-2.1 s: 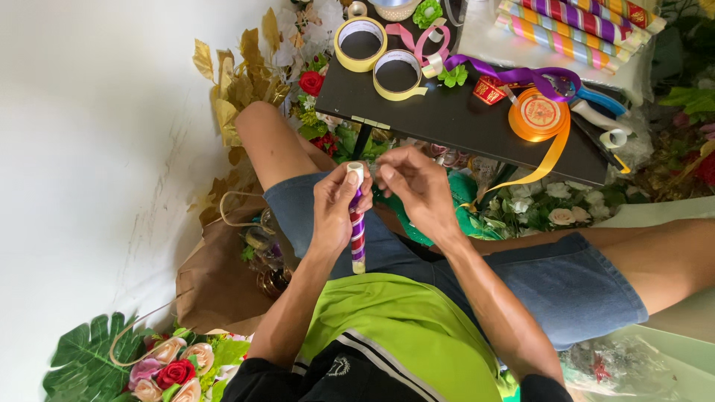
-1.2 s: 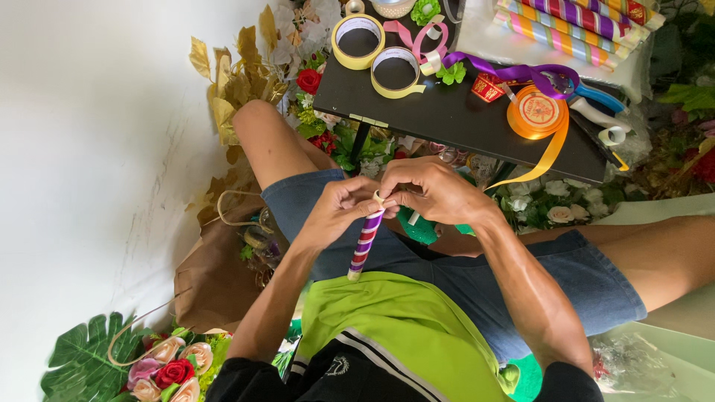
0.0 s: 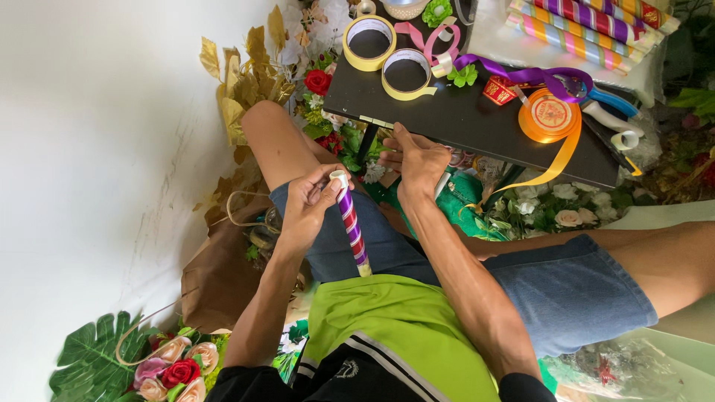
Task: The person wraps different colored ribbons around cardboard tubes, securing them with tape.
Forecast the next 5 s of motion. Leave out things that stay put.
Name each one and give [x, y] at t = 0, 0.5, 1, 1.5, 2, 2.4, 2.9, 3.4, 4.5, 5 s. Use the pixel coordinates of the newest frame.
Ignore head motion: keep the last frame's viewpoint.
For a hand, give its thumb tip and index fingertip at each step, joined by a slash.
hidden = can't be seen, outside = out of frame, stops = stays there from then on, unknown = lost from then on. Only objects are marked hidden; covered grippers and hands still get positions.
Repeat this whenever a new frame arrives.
purple and red striped tube: [352, 224] [352, 224] [394, 225] [402, 230] [404, 229] [405, 228] [398, 217] [391, 207] stops
piece of yellow tape: [389, 125] [389, 123] [383, 193] [395, 197] [401, 194] [404, 201] [398, 204] [399, 206] stops
left hand: [341, 180]/[350, 176] [339, 179]/[348, 174] [373, 187]/[383, 178] [390, 196]/[399, 180] [400, 199]/[407, 184] [392, 204]/[395, 188] [397, 204]/[399, 185] [403, 210]/[401, 191] [402, 216]/[396, 195] [394, 210]/[395, 190]
right hand: [395, 126]/[393, 135] [393, 122]/[387, 123] [382, 197]/[385, 194] [395, 195]/[400, 195] [394, 196]/[403, 195] [392, 204]/[403, 198] [399, 197]/[398, 202] [401, 198]/[400, 197] [402, 198]/[399, 201] [402, 194]/[404, 193]

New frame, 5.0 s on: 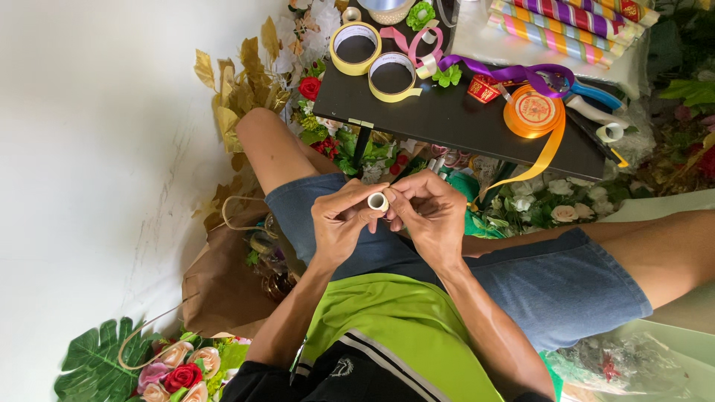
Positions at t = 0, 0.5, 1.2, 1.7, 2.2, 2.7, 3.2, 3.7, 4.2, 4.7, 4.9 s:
purple and red striped tube: [380, 204] [382, 193] [388, 192] [373, 163] [368, 148] [392, 151] [415, 171] [371, 210] [349, 162] [352, 166] [394, 131]
piece of yellow tape: [383, 207] [381, 191] hidden hidden hidden hidden hidden hidden hidden hidden hidden
left hand: [381, 209]/[382, 189] [380, 193]/[382, 171] [382, 182]/[383, 166] [322, 134]/[328, 126] [302, 130]/[314, 121] [324, 152]/[327, 137] [348, 178]/[354, 166] [373, 179]/[395, 181] [322, 136]/[340, 127] [328, 141]/[352, 132] [325, 146]/[358, 134]
right hand: [387, 192]/[388, 191] [391, 197]/[387, 180] [380, 197]/[392, 161] [405, 189]/[405, 172] [431, 175]/[438, 154] [461, 162]/[471, 142] [482, 152]/[481, 146] [408, 175]/[411, 148] [389, 189]/[369, 200] [378, 207]/[369, 201] [416, 189]/[405, 180]

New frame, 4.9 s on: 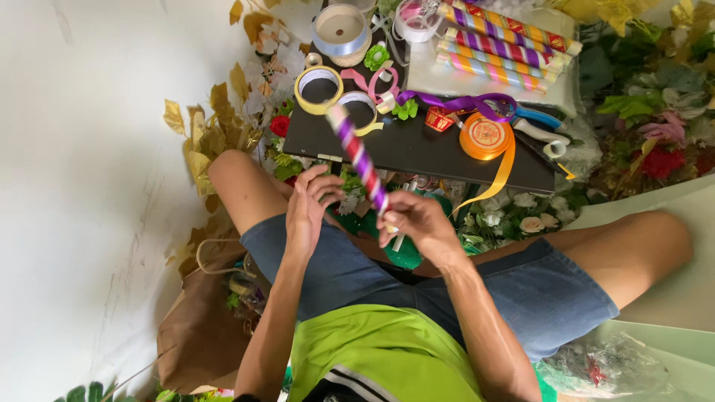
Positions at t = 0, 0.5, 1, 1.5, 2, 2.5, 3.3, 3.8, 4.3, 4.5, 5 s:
purple and red striped tube: [361, 163] [503, 28] [498, 35] [489, 42] stops
white tube: hidden [412, 223] [412, 223] [412, 223] [412, 223] [397, 224] [378, 213] [351, 229] [305, 219] [292, 217] [247, 201]
pink ribbon strip: [374, 83] [374, 83] [374, 83] [374, 83] [374, 83] [374, 83] [374, 83] [374, 83] [374, 83] [355, 80] [390, 89]
left hand: [296, 183]/[327, 169] [293, 182]/[317, 182] [295, 183]/[318, 182] [296, 185]/[317, 184] [305, 185]/[328, 183] [301, 208]/[326, 207] [326, 212]/[332, 206] [356, 224]/[371, 221] [315, 202]/[329, 208] [318, 202]/[330, 209] [341, 200]/[343, 205]
right hand: [386, 217]/[376, 209] [548, 49]/[557, 28] [537, 46]/[541, 34] [561, 53]/[568, 35] [402, 229]/[400, 226] [391, 222]/[398, 217] [381, 228]/[391, 235] [364, 244]/[364, 242] [397, 86]/[398, 74] [382, 67]/[374, 67] [427, 70]/[428, 85]

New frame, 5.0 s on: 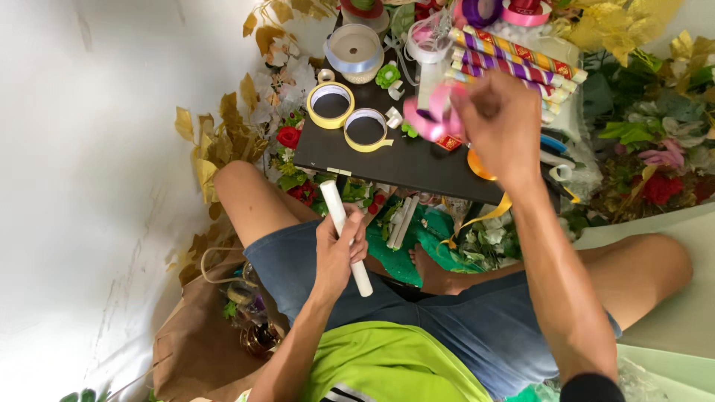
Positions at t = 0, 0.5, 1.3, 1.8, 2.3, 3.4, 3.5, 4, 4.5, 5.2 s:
white tube: [346, 238] [497, 234] [449, 220] [438, 224] [456, 257] [484, 270] [471, 276] [418, 279] [315, 269] [302, 279]
pink ribbon strip: [431, 113] [460, 180] [437, 206] [450, 233] [405, 291] [398, 281] [401, 275] [387, 280] [341, 261] [334, 265]
left hand: [359, 216]/[361, 221] [410, 212]/[424, 216] [417, 211]/[415, 205] [422, 225]/[421, 212] [411, 235]/[424, 212] [406, 258]/[416, 235] [408, 259]/[414, 238] [383, 252]/[388, 234] [323, 230]/[325, 213] [325, 233]/[329, 216]
right hand: [456, 93]/[456, 107] [462, 199]/[460, 205] [444, 214]/[446, 205] [442, 212]/[434, 209] [408, 271]/[398, 268] [411, 244]/[413, 246] [409, 248]/[413, 247] [402, 209]/[400, 216] [350, 178]/[344, 182] [345, 170]/[342, 177]

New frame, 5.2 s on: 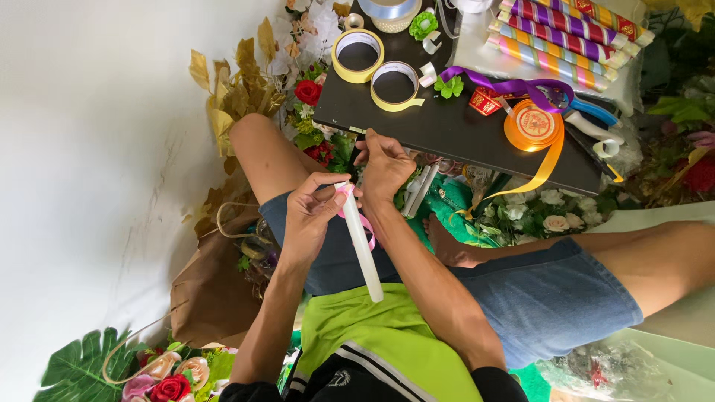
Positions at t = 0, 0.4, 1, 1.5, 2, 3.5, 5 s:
white tube: [360, 242] [368, 247] [384, 253] [385, 254] [386, 258] [397, 270] [441, 220]
pink ribbon strip: [364, 228] [375, 230] [385, 240] [385, 243] [386, 242] [384, 255] [417, 225]
piece of yellow tape: [363, 131] [377, 168] [380, 200] [380, 202] [381, 207] [402, 214] hidden
left hand: [347, 194]/[351, 176] [356, 198]/[360, 180] [378, 210]/[381, 192] [383, 211]/[387, 193] [383, 214]/[388, 196] [407, 228]/[407, 186] [421, 186]/[420, 198]
right hand: [370, 129]/[365, 136] [383, 163]/[385, 171] [385, 201]/[387, 206] [386, 202]/[389, 207] [388, 206]/[394, 203] [397, 219]/[396, 206] [447, 232]/[437, 237]

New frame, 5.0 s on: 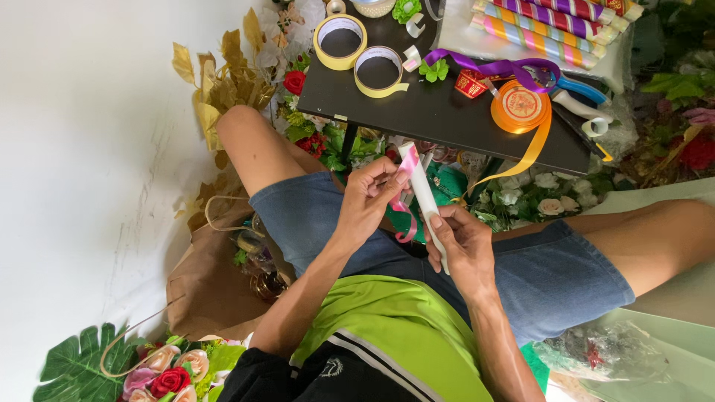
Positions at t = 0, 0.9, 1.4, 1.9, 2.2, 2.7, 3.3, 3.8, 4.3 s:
white tube: [428, 207] [425, 198] [426, 197] [441, 211] [447, 217] [440, 203] [445, 214] [442, 210] [443, 208]
pink ribbon strip: [403, 212] [412, 170] [415, 169] [434, 177] [441, 181] [432, 183] [442, 186] [440, 187] [437, 190]
left hand: [406, 173]/[406, 185] [416, 170]/[414, 187] [416, 174]/[415, 191] [431, 184]/[429, 198] [438, 188]/[434, 203] [436, 185]/[433, 200] [442, 192]/[437, 208] [446, 193]/[441, 212] [444, 196]/[437, 214]
right hand: [434, 219]/[425, 224] [433, 219]/[419, 217] [422, 219]/[447, 175] [429, 216]/[445, 171] [437, 216]/[451, 168] [426, 218]/[444, 174] [439, 217]/[451, 173] [451, 188]/[430, 178] [454, 183]/[434, 166]

